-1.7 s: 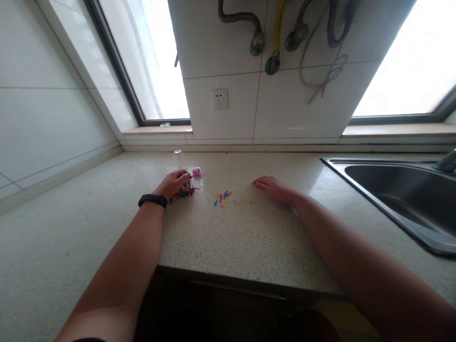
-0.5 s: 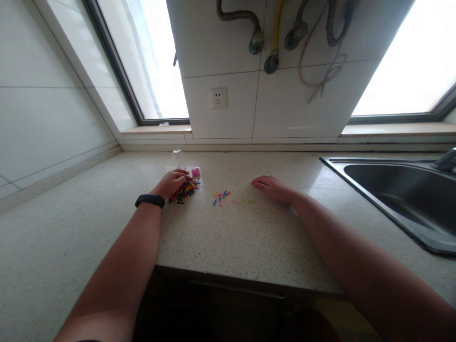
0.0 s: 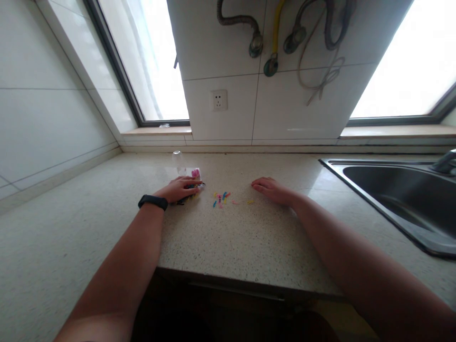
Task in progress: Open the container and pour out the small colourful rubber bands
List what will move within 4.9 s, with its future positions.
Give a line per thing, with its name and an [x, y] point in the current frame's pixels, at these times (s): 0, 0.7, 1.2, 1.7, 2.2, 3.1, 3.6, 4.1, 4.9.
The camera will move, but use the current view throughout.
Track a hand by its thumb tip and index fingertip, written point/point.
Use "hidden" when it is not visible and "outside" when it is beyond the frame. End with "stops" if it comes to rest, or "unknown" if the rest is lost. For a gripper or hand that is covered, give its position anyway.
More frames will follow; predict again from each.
left hand: [199, 190]/[201, 182] [185, 175]/[194, 176] [183, 166]/[187, 167] [174, 163]/[188, 174] [182, 168]/[188, 172] [221, 206]/[226, 195] [230, 206]/[235, 193] [235, 204]/[240, 199] [231, 202]/[233, 201]
right hand: [254, 187]/[252, 186] [254, 187]/[252, 186] [254, 187]/[251, 186] [254, 187]/[252, 187] [251, 203]/[247, 201] [245, 192]/[241, 191] stops

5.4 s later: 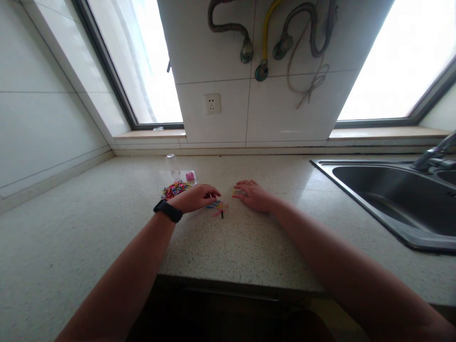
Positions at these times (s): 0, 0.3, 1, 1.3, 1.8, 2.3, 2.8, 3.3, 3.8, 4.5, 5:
small bunch of colourful rubber bands: [217, 206] [217, 206] [221, 204] [221, 203] [222, 203] [219, 208] [224, 211] [225, 201] stops
left hand: [217, 200]/[221, 197] [210, 208]/[214, 200] [222, 217]/[224, 200] [224, 214]/[224, 204] [222, 206]/[221, 206] [224, 214]/[225, 214] [227, 220]/[229, 215] [227, 204]/[224, 205] [225, 203]/[225, 204] [228, 215]/[231, 202] [227, 206]/[229, 207]
right hand: [238, 196]/[234, 189] [236, 200]/[232, 198] [233, 213]/[225, 201] [232, 208]/[227, 206] [228, 206]/[227, 205] [237, 197]/[237, 197] [235, 201]/[235, 200] [231, 202]/[230, 201] [227, 205]/[229, 202] [231, 198]/[234, 197] [232, 195]/[235, 195]

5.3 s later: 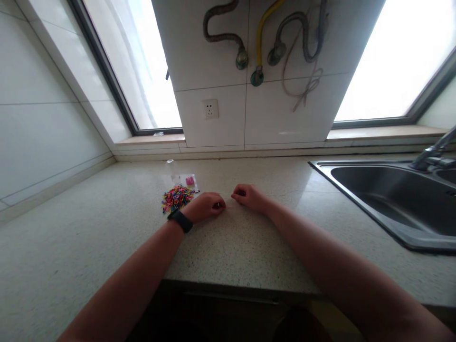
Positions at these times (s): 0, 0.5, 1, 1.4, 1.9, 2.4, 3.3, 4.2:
small bunch of colourful rubber bands: [219, 205] [179, 192] [181, 194] hidden hidden hidden hidden hidden
left hand: [222, 210]/[224, 209] [188, 190]/[187, 189] [185, 190]/[186, 188] [181, 195]/[183, 193] [188, 197]/[192, 192] [182, 196]/[187, 191] [218, 212]/[218, 208] [180, 197]/[186, 190]
right hand: [232, 197]/[235, 198] [234, 196]/[236, 199] [235, 198]/[235, 200] [235, 198]/[236, 200] [235, 200]/[235, 201] [232, 206]/[227, 202] [226, 199]/[225, 199] [231, 196]/[228, 196]

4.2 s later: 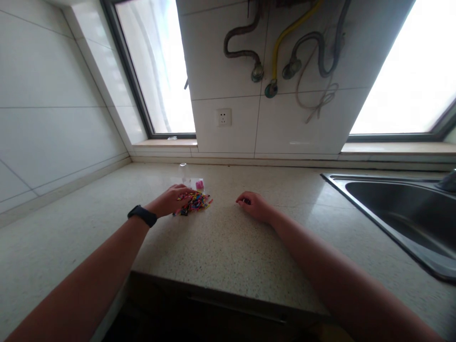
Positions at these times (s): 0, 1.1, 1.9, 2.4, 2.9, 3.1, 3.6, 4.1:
left hand: [191, 200]/[196, 194] [194, 195]/[198, 190] [190, 191]/[194, 192] [201, 201]/[206, 192] [202, 207]/[205, 198] [204, 207]/[207, 195] [206, 208]/[208, 204] [208, 212]/[210, 209]

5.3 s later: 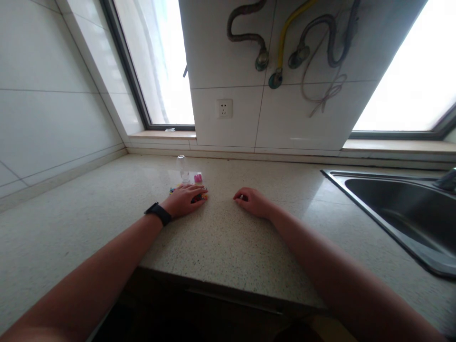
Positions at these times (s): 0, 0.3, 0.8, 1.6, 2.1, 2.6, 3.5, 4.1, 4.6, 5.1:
left hand: [204, 201]/[208, 191] [192, 187]/[196, 185] [191, 191]/[194, 186] [196, 200]/[199, 186] [190, 189]/[194, 186] [190, 195]/[192, 192] [190, 199]/[192, 193] [189, 193]/[188, 190] [188, 188]/[189, 185] [187, 185]/[189, 184]

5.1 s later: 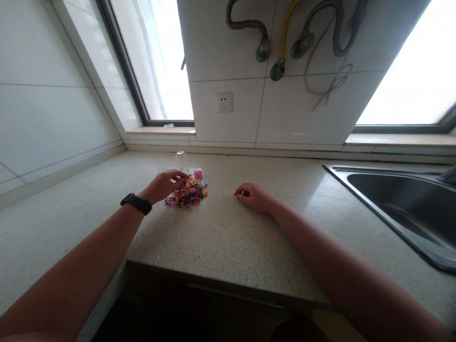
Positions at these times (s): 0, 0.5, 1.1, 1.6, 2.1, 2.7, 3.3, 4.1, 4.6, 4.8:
left hand: [186, 180]/[188, 179] [186, 180]/[188, 178] [186, 180]/[186, 180] [184, 180]/[186, 179] [176, 184]/[179, 182] [172, 199]/[175, 194] [169, 205]/[177, 192] [178, 194]/[179, 189] [184, 194]/[187, 190] [187, 195]/[190, 190]

